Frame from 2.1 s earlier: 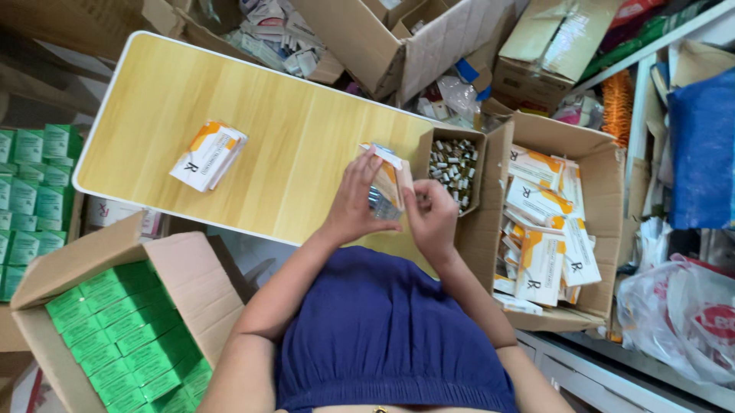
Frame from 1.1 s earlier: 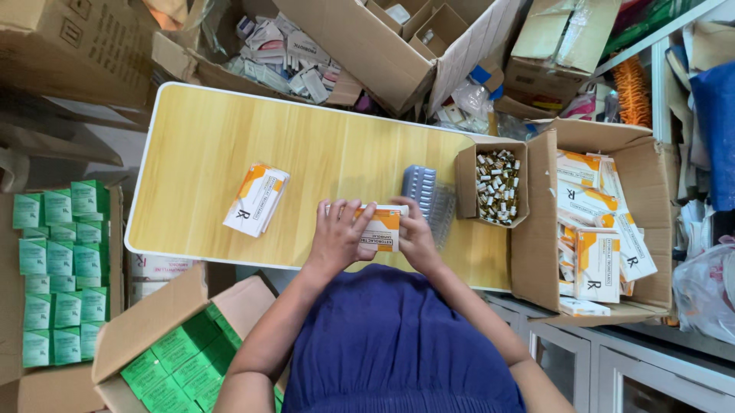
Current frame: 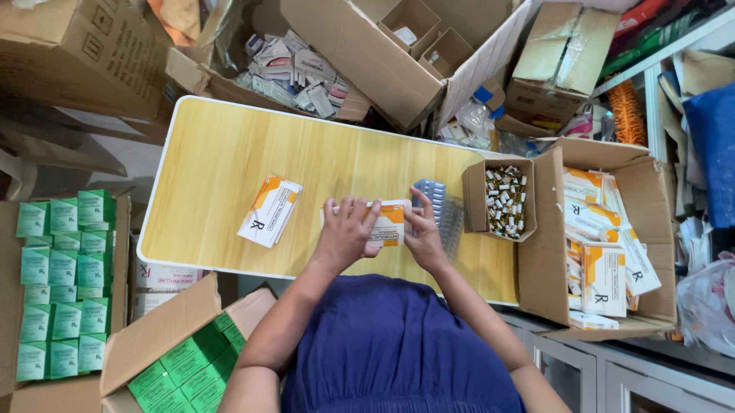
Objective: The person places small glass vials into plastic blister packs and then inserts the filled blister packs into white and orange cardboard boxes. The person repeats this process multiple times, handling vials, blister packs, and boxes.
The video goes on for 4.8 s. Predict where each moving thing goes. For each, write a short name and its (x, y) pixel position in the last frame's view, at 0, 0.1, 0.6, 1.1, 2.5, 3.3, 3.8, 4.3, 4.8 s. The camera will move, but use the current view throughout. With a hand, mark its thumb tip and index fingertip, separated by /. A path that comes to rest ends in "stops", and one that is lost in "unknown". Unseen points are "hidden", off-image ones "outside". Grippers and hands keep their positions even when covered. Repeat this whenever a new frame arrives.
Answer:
white and orange medicine box: (377, 223) (370, 227) (376, 233) (392, 248) (333, 228) (359, 236) stops
clear plastic vial tray: (451, 226) (451, 226) (451, 226) (451, 226) (436, 238) (455, 270) (459, 252) (485, 243) (481, 244)
stack of clear plastic trays: (452, 221) (452, 221) (452, 221) (452, 221) (452, 221) (452, 221) (452, 221) (475, 224) (481, 227)
left hand: (371, 248)/(373, 205) (389, 249)/(391, 221) (360, 263)/(364, 208) (374, 249)/(388, 225) (347, 251)/(318, 208) (440, 274)/(433, 268) (463, 278)/(455, 269) (494, 274)/(480, 251) (487, 272)/(469, 222)
right hand: (402, 231)/(397, 211) (399, 234)/(389, 219) (397, 232)/(391, 221) (393, 254)/(382, 236) (443, 219)/(445, 214) (455, 280)/(461, 270) (464, 268)/(469, 263) (496, 255)/(490, 250) (489, 259)/(485, 259)

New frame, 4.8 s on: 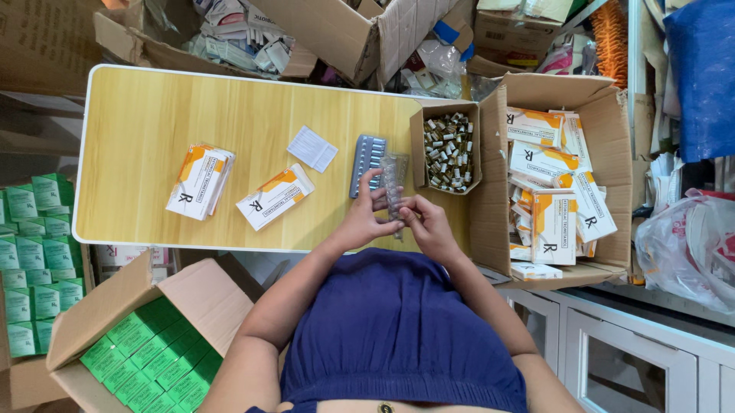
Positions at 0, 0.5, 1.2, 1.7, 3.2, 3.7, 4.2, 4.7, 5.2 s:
clear plastic vial tray: (393, 195) (392, 193) (329, 194) (356, 180) (381, 186) (391, 199) (378, 188) stops
small amber glass vial: hidden hidden hidden hidden (373, 181) (367, 182) (350, 190) (348, 190) hidden
small amber glass vial: hidden hidden hidden hidden hidden hidden hidden (399, 172) (366, 186)
left hand: (400, 224)/(381, 173) (395, 226)/(387, 175) (321, 196)/(320, 174) (343, 185)/(351, 165) (362, 174)/(378, 161) (369, 193)/(372, 171) (342, 187)/(342, 170) (338, 177)/(354, 169) (370, 201)/(373, 173)
right hand: (402, 210)/(400, 211) (398, 214)/(401, 211) (392, 196)/(404, 175) (374, 201)/(367, 182) (391, 182)/(386, 176) (395, 170)/(398, 164) (435, 176)/(436, 172) (413, 162)/(411, 157) (372, 188)/(372, 179)

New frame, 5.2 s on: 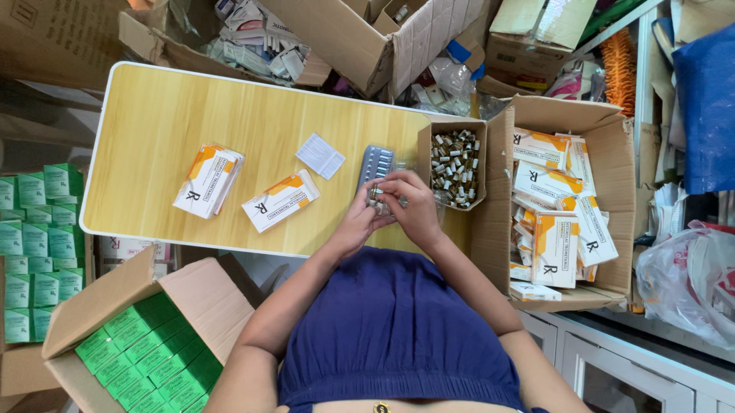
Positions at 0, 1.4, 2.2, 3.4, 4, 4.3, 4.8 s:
clear plastic vial tray: (386, 198) (385, 199) (383, 197) (371, 190) (365, 191) (371, 193) (379, 192)
small amber glass vial: hidden (369, 203) (354, 197) (342, 201) (337, 203) (343, 201) (356, 184)
small amber glass vial: (377, 193) (375, 203) (362, 197) (350, 199) (345, 200) (351, 200) (363, 187)
small amber glass vial: hidden (384, 200) (370, 196) (358, 196) (352, 198) (358, 197) (370, 191)
small amber glass vial: hidden hidden hidden hidden (453, 166) (414, 179) (384, 197)
left hand: (378, 208)/(383, 180) (384, 209)/(380, 182) (368, 199)/(360, 178) (364, 199)/(348, 179) (360, 199)/(349, 185) (366, 198)/(354, 184) (376, 209)/(374, 182)
right hand: (382, 195)/(383, 187) (385, 198)/(387, 188) (460, 178)/(466, 179) (427, 176)/(427, 171) (448, 167)/(452, 164) (429, 178)/(432, 173) (394, 190)/(396, 183)

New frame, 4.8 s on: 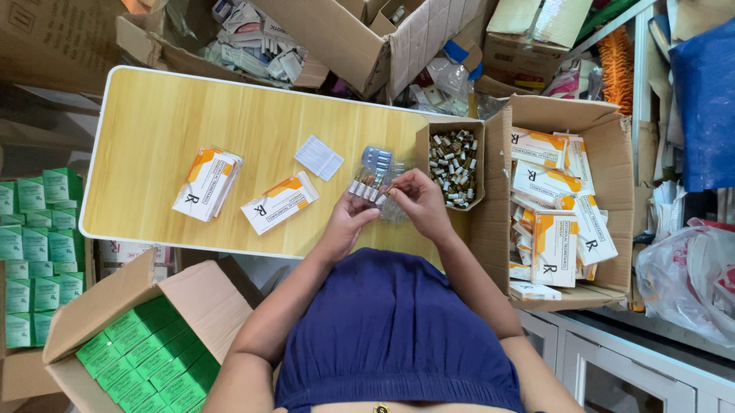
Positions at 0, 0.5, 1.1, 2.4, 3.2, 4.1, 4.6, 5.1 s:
clear plastic vial tray: (377, 193) (359, 196) (356, 192) (358, 194) (368, 190) (358, 189) stops
small amber glass vial: (354, 185) (331, 184) (331, 182) (325, 195) (335, 189) (326, 188) stops
small amber glass vial: (361, 188) (337, 187) (338, 185) (333, 196) (343, 190) (334, 189) stops
small amber glass vial: (367, 192) (344, 191) (345, 188) (341, 196) (350, 192) (341, 190) stops
small amber glass vial: (374, 194) (351, 194) (352, 192) (349, 196) (359, 193) (348, 192) stops
small amber glass vial: (382, 197) (358, 198) (359, 194) (356, 196) (365, 194) (356, 193) stops
small amber glass vial: hidden hidden hidden (449, 156) (381, 196) (371, 197) (373, 196) (376, 190)
left hand: (374, 210)/(372, 183) (357, 199)/(351, 183) (357, 197)/(348, 177) (363, 201)/(357, 178) (371, 200)/(366, 175) (363, 198)/(356, 172) stops
right hand: (391, 191)/(393, 184) (425, 170)/(428, 164) (447, 165)/(450, 164) (448, 156)/(448, 151) (410, 182)/(409, 177) (453, 168)/(450, 163) (460, 173)/(462, 170) (389, 202)/(389, 192)

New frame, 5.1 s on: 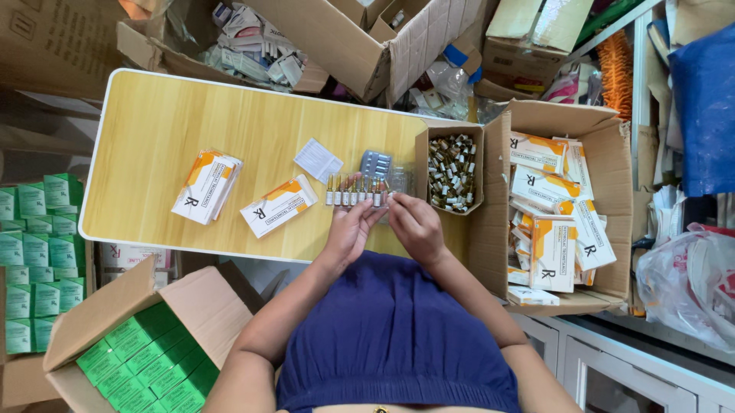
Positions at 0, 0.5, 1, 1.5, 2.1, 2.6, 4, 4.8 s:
clear plastic vial tray: (363, 193) (361, 196) (365, 197) (370, 202) (363, 199) (348, 196) (367, 195) (377, 190)
small amber glass vial: (330, 196) (327, 197) (332, 197) (338, 197) (331, 186) (317, 184) (335, 175) hidden
small amber glass vial: (338, 196) (335, 198) (340, 199) (346, 198) (338, 189) (324, 188) (341, 180) hidden
small amber glass vial: (346, 196) (343, 198) (347, 199) (353, 201) (346, 194) (331, 191) (348, 186) hidden
small amber glass vial: (362, 196) (358, 199) (362, 200) (369, 203) (360, 201) (346, 198) (360, 196) hidden
small amber glass vial: (370, 196) (366, 199) (370, 200) (376, 205) (367, 205) (354, 202) (366, 201) hidden
small amber glass vial: (377, 197) (373, 201) (378, 203) (384, 207) (374, 209) (361, 206) (373, 206) hidden
small amber glass vial: (389, 197) (381, 201) (385, 203) (391, 208) (382, 212) (369, 208) (378, 211) hidden
small amber glass vial: hidden hidden hidden (400, 205) (390, 212) (376, 211) (385, 216) hidden
left hand: (368, 201)/(359, 176) (364, 202)/(355, 178) (368, 205)/(361, 180) (375, 208)/(369, 183) (386, 218)/(370, 190) (375, 214)/(352, 186) (388, 222)/(356, 182) (310, 170)/(306, 159)
right hand: (391, 210)/(391, 200) (406, 194)/(403, 192) (473, 185)/(467, 182) (414, 204)/(410, 198) (399, 212)/(394, 210) (454, 175)/(454, 171) (403, 203)/(403, 186) (404, 197)/(401, 195)

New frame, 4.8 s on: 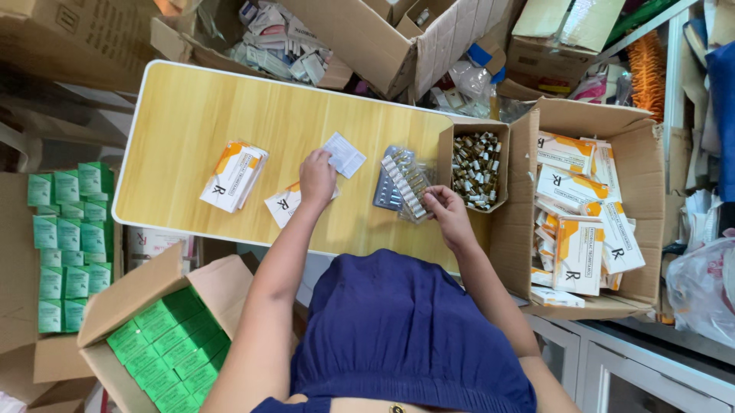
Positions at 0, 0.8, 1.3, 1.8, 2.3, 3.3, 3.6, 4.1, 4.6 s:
white and orange medicine box: (289, 203) (289, 203) (289, 203) (289, 203) (289, 203) (289, 203) (289, 203) (301, 185) (301, 189)
folded paper leaflet: (342, 155) (328, 150) (310, 175) (301, 190) (319, 210) (331, 239) (343, 224) (331, 221) (322, 226)
clear plastic vial tray: (408, 187) (365, 193) (306, 225) (280, 234) (216, 268) (216, 268) (216, 268) (216, 268) (224, 236)
left hand: (333, 165)/(330, 154) (311, 144)/(311, 133) (283, 165)/(290, 161) (283, 184)/(281, 182) (309, 196)/(308, 194) (345, 218)/(337, 218) (332, 212)/(329, 214) (302, 215)/(290, 185) (305, 213)/(306, 175)
right hand: (428, 195)/(425, 193) (407, 217)/(405, 214) (356, 227)/(357, 225) (339, 236)/(347, 211) (335, 199)/(336, 203) (348, 211)/(355, 213) (368, 193)/(372, 196) (336, 195)/(339, 194) (324, 240)/(325, 214)

